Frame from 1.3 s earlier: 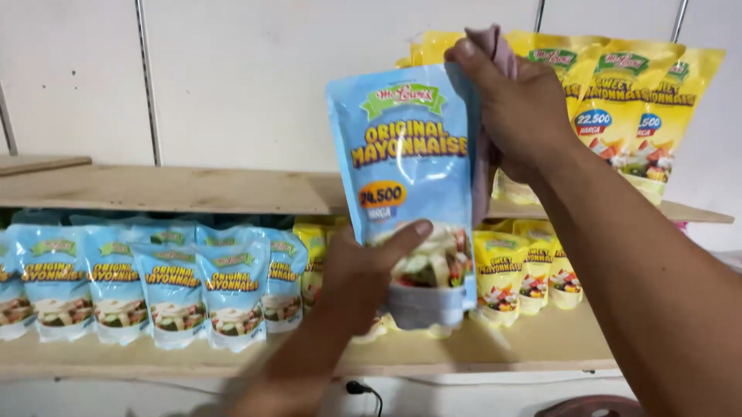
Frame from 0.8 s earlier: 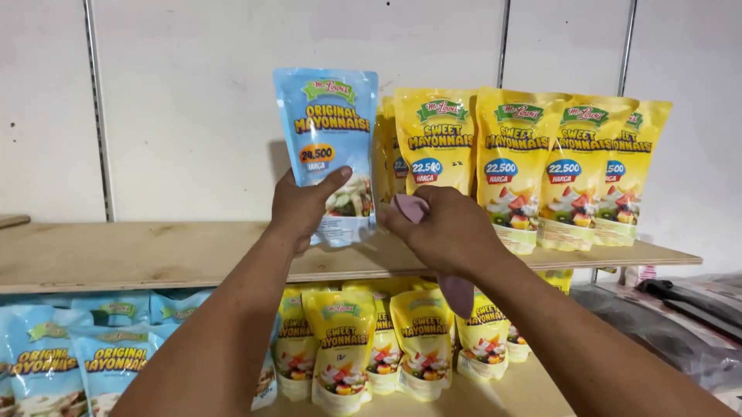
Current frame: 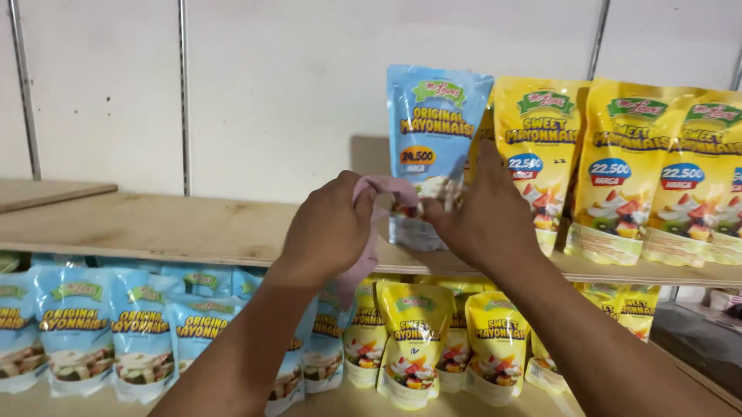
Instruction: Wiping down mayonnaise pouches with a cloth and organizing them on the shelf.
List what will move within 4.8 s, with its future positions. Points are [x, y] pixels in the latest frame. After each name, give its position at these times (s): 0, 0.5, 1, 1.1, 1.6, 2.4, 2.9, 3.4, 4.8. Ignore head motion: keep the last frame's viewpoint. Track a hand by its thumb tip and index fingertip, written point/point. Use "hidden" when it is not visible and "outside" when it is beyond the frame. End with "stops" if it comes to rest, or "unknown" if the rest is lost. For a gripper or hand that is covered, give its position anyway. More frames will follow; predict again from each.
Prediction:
large blue original mayonnaise pouch: [431, 156] [421, 147] [415, 152] [414, 152] [416, 150] [404, 152] [427, 153] [432, 149] [436, 149]
pink cloth: [371, 220] [375, 247] [372, 243] stops
left hand: [373, 193]/[367, 191] [364, 233]/[353, 235] [358, 230]/[343, 236] [356, 228]/[342, 234] [353, 225]/[340, 234] stops
right hand: [423, 208]/[485, 150] [391, 212]/[420, 197] [390, 199]/[406, 195] [391, 200]/[405, 194] [393, 196]/[410, 197] [386, 196]/[394, 188] [404, 190]/[421, 189] [407, 199]/[442, 185] [418, 202]/[406, 200]

